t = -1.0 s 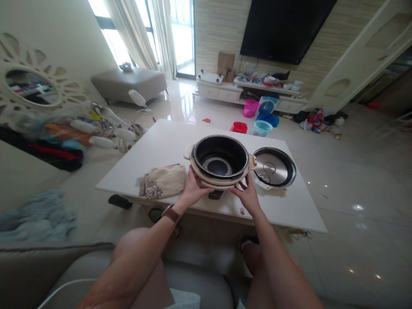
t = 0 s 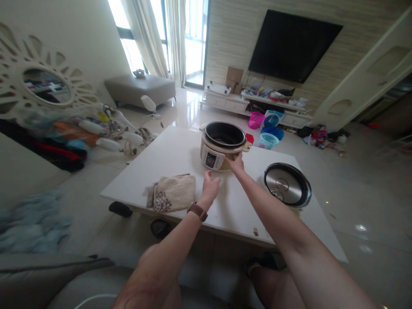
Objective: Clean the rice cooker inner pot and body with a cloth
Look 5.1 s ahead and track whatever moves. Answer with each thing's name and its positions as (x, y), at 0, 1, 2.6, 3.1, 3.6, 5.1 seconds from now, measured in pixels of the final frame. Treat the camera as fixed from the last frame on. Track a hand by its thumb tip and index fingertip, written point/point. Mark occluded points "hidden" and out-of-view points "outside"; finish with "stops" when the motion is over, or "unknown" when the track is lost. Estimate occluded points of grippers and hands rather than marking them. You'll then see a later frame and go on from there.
beige patterned cloth: (173, 193) (173, 193) (181, 189) (235, 179) (226, 174) (188, 191)
cream rice cooker body: (228, 159) (222, 145) stops
golden inner pot with dark interior: (230, 145) (224, 133) (247, 197) (254, 200) (247, 194) (243, 193)
left hand: (219, 179)/(213, 171) (216, 175)/(215, 173) (176, 184)/(172, 181) (235, 202)/(242, 189) (229, 184)/(229, 181) (181, 185)/(180, 183)

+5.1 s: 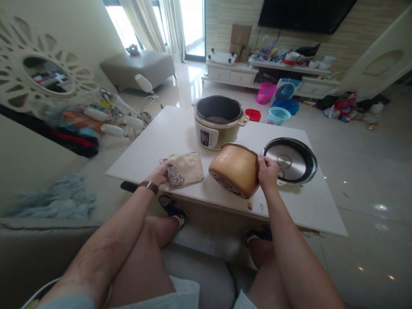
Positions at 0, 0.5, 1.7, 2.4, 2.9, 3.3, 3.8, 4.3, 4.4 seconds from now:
beige patterned cloth: (183, 170) (192, 165) (233, 159) (234, 160) (233, 159) (233, 152) (218, 148) (228, 155) (225, 151)
golden inner pot with dark interior: (235, 170) (234, 169) (240, 177) (242, 177) (244, 178) (240, 174) (233, 169) (240, 173) (238, 171)
left hand: (176, 164)/(176, 162) (186, 162)/(189, 160) (217, 158)/(218, 150) (231, 148)/(232, 152) (231, 187)/(241, 155) (219, 169)/(235, 153) (214, 160)/(215, 155) (220, 172)/(224, 153) (218, 168)/(220, 155)
right hand: (259, 153)/(262, 168) (258, 154)/(261, 169) (256, 156)/(257, 169) (254, 155)/(257, 170) (256, 154)/(256, 168) (253, 153)/(259, 168) (249, 153)/(257, 168) (254, 155)/(261, 170) (255, 155)/(261, 170)

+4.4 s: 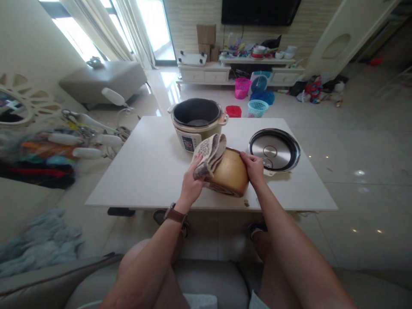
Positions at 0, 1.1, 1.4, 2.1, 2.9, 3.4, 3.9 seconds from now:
beige patterned cloth: (209, 154) (201, 152) (209, 152) (203, 152) (215, 155) (190, 154) (207, 154)
left hand: (206, 173)/(206, 159) (198, 164)/(198, 162) (204, 169)/(205, 167) (199, 166)/(200, 163) (211, 173)/(212, 162) (193, 163)/(193, 165) (203, 168)/(203, 163)

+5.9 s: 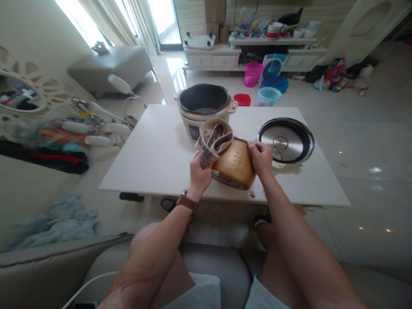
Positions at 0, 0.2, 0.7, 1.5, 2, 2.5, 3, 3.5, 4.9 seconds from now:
beige patterned cloth: (214, 140) (212, 140) (196, 147) (192, 149) (194, 142) (208, 139) (194, 141) (211, 140) (194, 154)
left hand: (214, 157)/(213, 155) (213, 155)/(212, 153) (200, 152)/(200, 152) (196, 153)/(196, 152) (200, 149)/(199, 151) (210, 154)/(210, 153) (196, 150)/(196, 150) (207, 154)/(208, 149) (197, 153)/(198, 152)

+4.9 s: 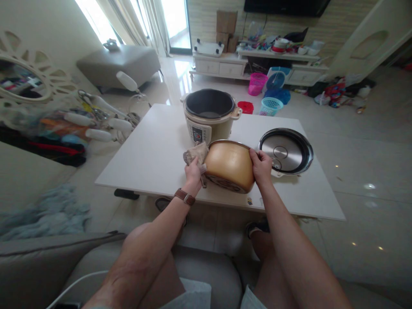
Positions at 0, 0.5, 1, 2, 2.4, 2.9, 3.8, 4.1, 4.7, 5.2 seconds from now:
beige patterned cloth: (196, 156) (218, 147) (192, 155) (192, 155) (219, 147) (192, 149) (220, 150) (207, 142) (204, 142) (215, 143)
left hand: (199, 156)/(200, 155) (217, 164)/(219, 156) (195, 156)/(196, 154) (195, 155)/(195, 154) (217, 163)/(217, 154) (194, 152)/(194, 151) (220, 166)/(221, 158) (203, 154)/(204, 150) (206, 156)/(204, 153) (215, 158)/(214, 154)

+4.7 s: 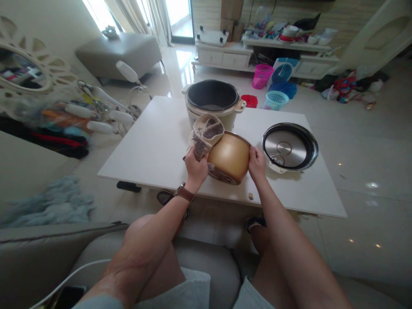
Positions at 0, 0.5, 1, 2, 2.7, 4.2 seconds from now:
beige patterned cloth: (206, 136) (218, 137) (200, 139) (195, 147) (215, 140) (208, 137)
left hand: (208, 149)/(206, 146) (217, 152)/(216, 147) (203, 146)/(203, 144) (198, 146)/(197, 146) (217, 154)/(218, 145) (210, 147)/(210, 150)
right hand: (252, 145)/(250, 157) (251, 142)/(257, 157) (252, 143)/(257, 158) (252, 144)/(255, 158) (253, 143)/(259, 158) (254, 142)/(259, 157)

